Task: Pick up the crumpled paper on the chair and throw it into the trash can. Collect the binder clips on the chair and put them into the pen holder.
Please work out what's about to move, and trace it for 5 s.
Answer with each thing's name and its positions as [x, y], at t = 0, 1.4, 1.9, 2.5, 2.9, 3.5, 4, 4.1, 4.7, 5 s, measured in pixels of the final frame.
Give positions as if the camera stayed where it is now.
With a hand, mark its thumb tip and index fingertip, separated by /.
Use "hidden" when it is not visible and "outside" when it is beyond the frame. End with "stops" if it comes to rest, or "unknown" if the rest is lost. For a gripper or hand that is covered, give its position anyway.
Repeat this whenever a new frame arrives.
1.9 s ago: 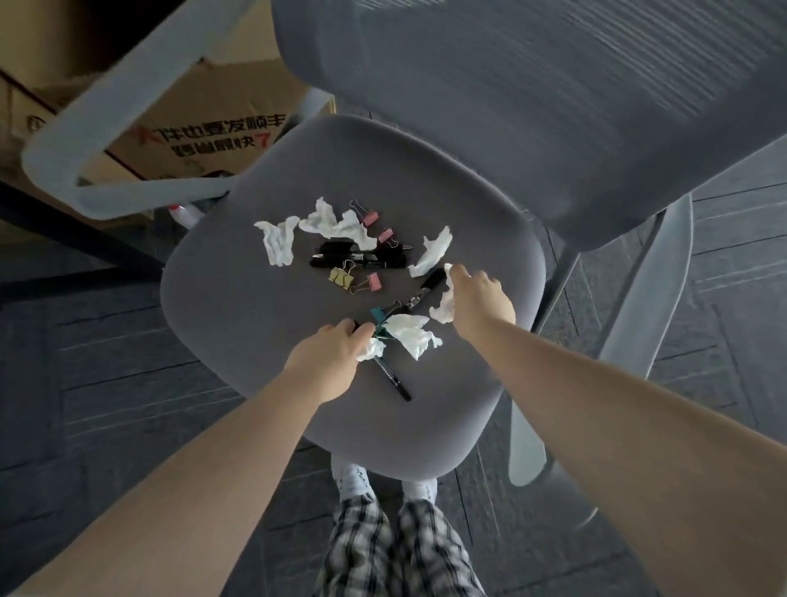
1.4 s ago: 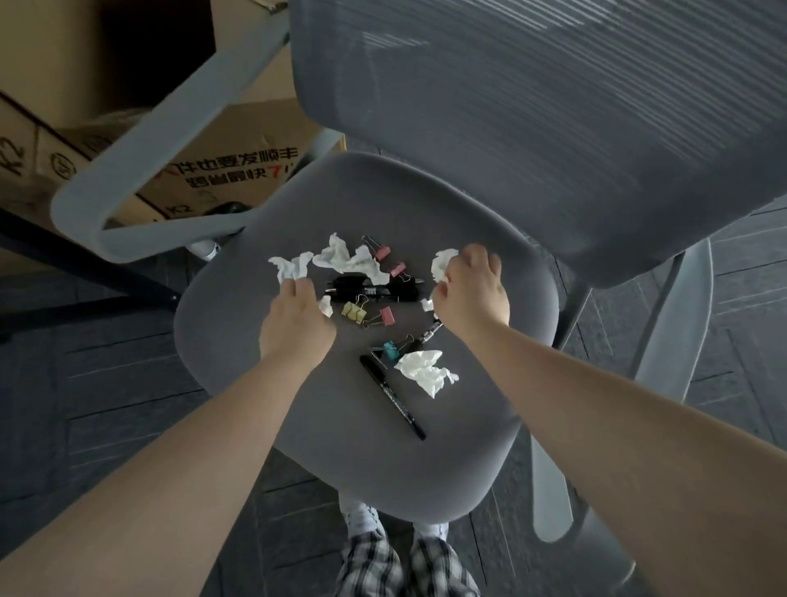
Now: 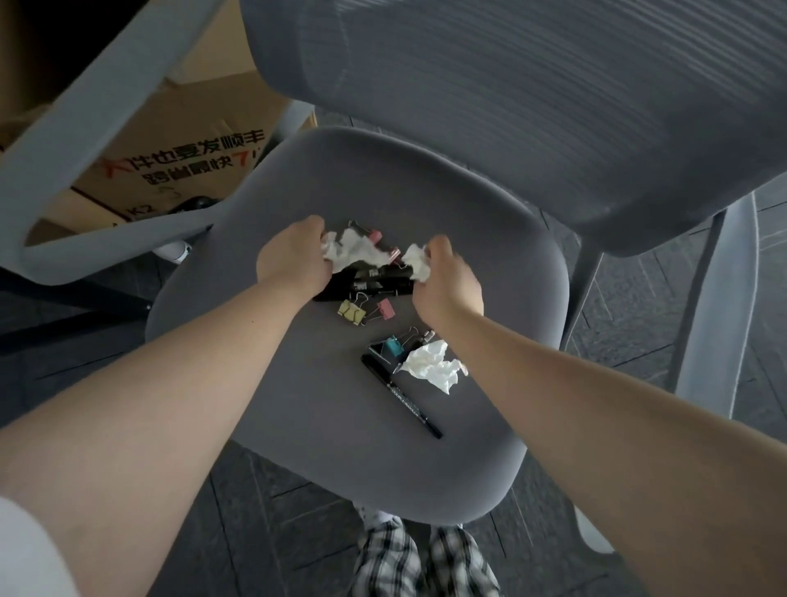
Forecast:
crumpled white paper: [353, 250] outside outside outside outside outside hidden hidden hidden hidden
crumpled white paper: [433, 366] [274, 504] outside outside outside outside hidden hidden hidden hidden
left hand: [316, 254]/[315, 246] outside outside outside outside outside outside outside outside outside
right hand: [431, 282]/[429, 257] [302, 503]/[286, 478] outside outside outside outside outside outside outside outside

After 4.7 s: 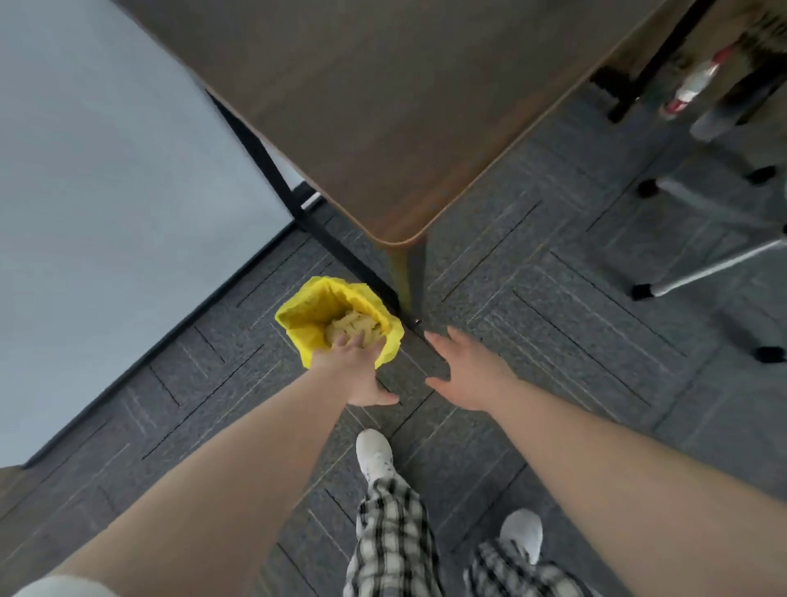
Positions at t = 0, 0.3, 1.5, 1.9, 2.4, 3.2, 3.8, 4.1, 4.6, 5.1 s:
left hand: [400, 398]/[384, 330] [639, 399]/[601, 311] outside outside outside outside outside outside outside outside
right hand: [425, 373]/[427, 323] [672, 398]/[676, 332] outside outside outside outside outside outside outside outside

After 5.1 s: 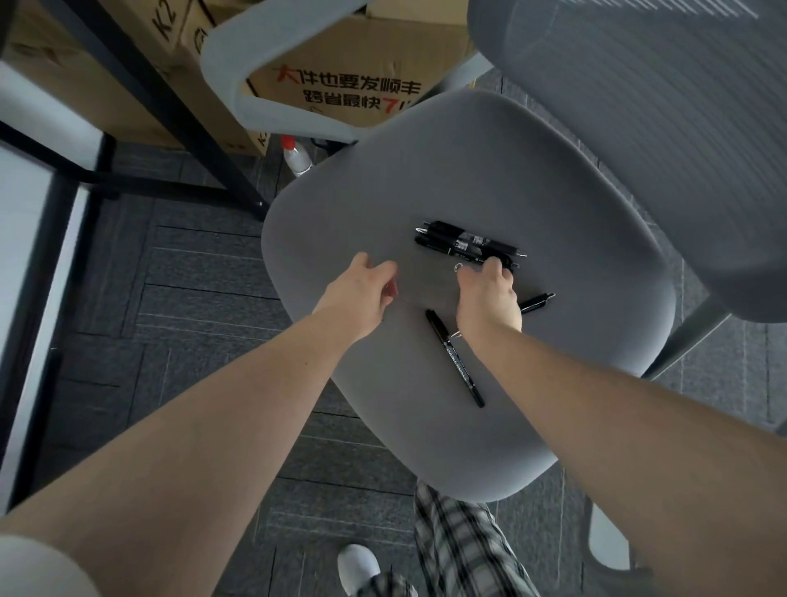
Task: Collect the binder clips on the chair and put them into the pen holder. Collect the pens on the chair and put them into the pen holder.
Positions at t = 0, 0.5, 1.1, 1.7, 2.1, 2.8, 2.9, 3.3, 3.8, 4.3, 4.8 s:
pink binder clip: [390, 289] [331, 250] outside hidden hidden hidden hidden hidden hidden hidden hidden
teal binder clip: hidden [411, 242] outside outside hidden hidden hidden outside outside hidden hidden
left hand: [385, 291]/[388, 287] [327, 255]/[330, 252] outside outside outside outside outside outside outside outside [410, 345]/[428, 253]
right hand: [483, 303]/[467, 272] [431, 245]/[417, 230] outside outside outside outside outside outside outside [20, 274]/outside [534, 334]/[502, 280]

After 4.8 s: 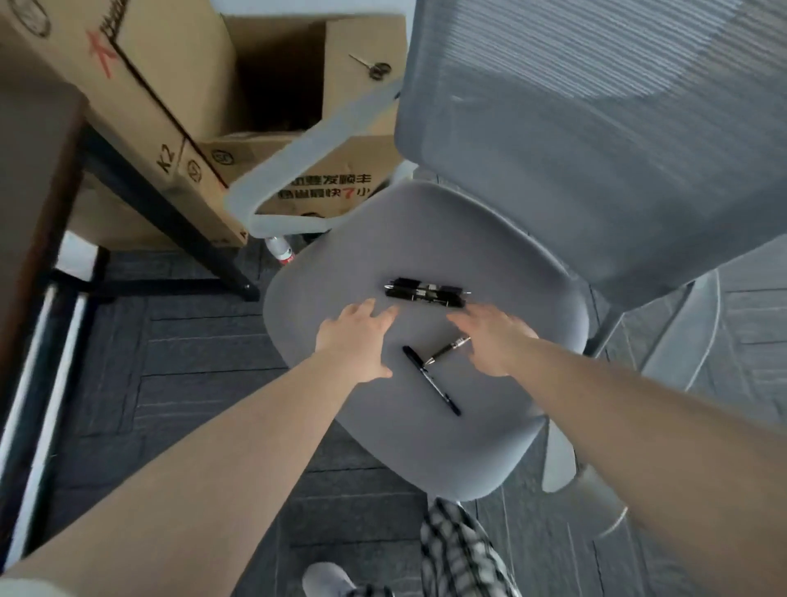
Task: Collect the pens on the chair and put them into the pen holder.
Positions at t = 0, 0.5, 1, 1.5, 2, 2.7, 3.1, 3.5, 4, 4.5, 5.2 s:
black marker pen: [432, 380] [434, 380] [398, 344] [396, 312] [415, 321] [279, 272] outside outside outside outside outside
black click pen: [448, 348] [454, 345] [450, 307] [433, 288] hidden hidden hidden hidden hidden hidden hidden
black marker pen: [424, 298] [424, 298] [424, 298] [424, 298] [402, 295] [276, 267] outside outside outside outside outside
bunch of black click pens: [428, 289] [428, 289] [428, 289] [423, 286] [427, 288] [359, 260] [104, 265] outside outside outside outside
left hand: [391, 371]/[392, 302] [418, 348]/[389, 355] [396, 323]/[390, 324] [408, 295]/[398, 304] [403, 295]/[394, 303] [287, 260]/[290, 282] outside outside outside outside outside
right hand: [479, 347]/[450, 312] [482, 345]/[460, 333] [477, 316]/[467, 308] [434, 291]/[438, 286] [442, 300]/[436, 286] [379, 270]/[377, 267] [113, 278]/[124, 277] outside outside outside outside

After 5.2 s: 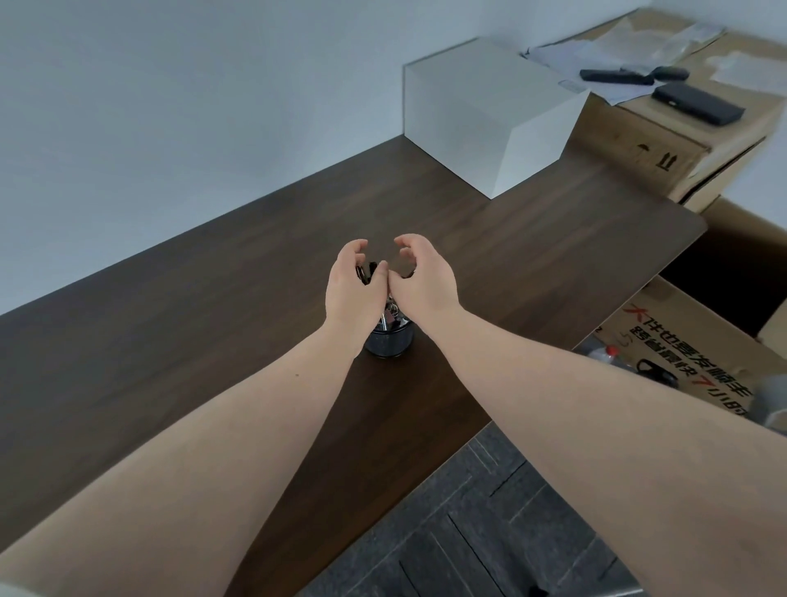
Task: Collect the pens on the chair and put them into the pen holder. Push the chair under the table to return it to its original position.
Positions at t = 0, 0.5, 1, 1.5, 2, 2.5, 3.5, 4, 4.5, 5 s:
gray office chair: [770, 404] [770, 404] [770, 404] [770, 404] outside outside outside outside outside [501, 591]
left hand: [382, 260]/[365, 237] [463, 261]/[432, 220] outside/[761, 443] outside outside outside outside outside outside outside
right hand: [390, 267]/[398, 235] [459, 276]/[484, 218] outside outside outside outside outside outside outside outside

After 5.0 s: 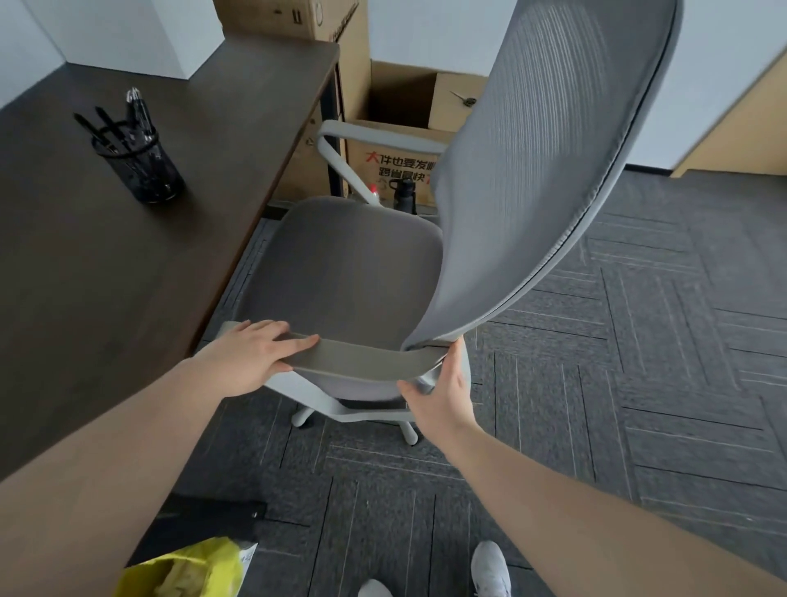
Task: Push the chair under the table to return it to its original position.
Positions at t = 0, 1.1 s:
right hand: [404, 379]/[446, 331] [418, 390]/[435, 333]

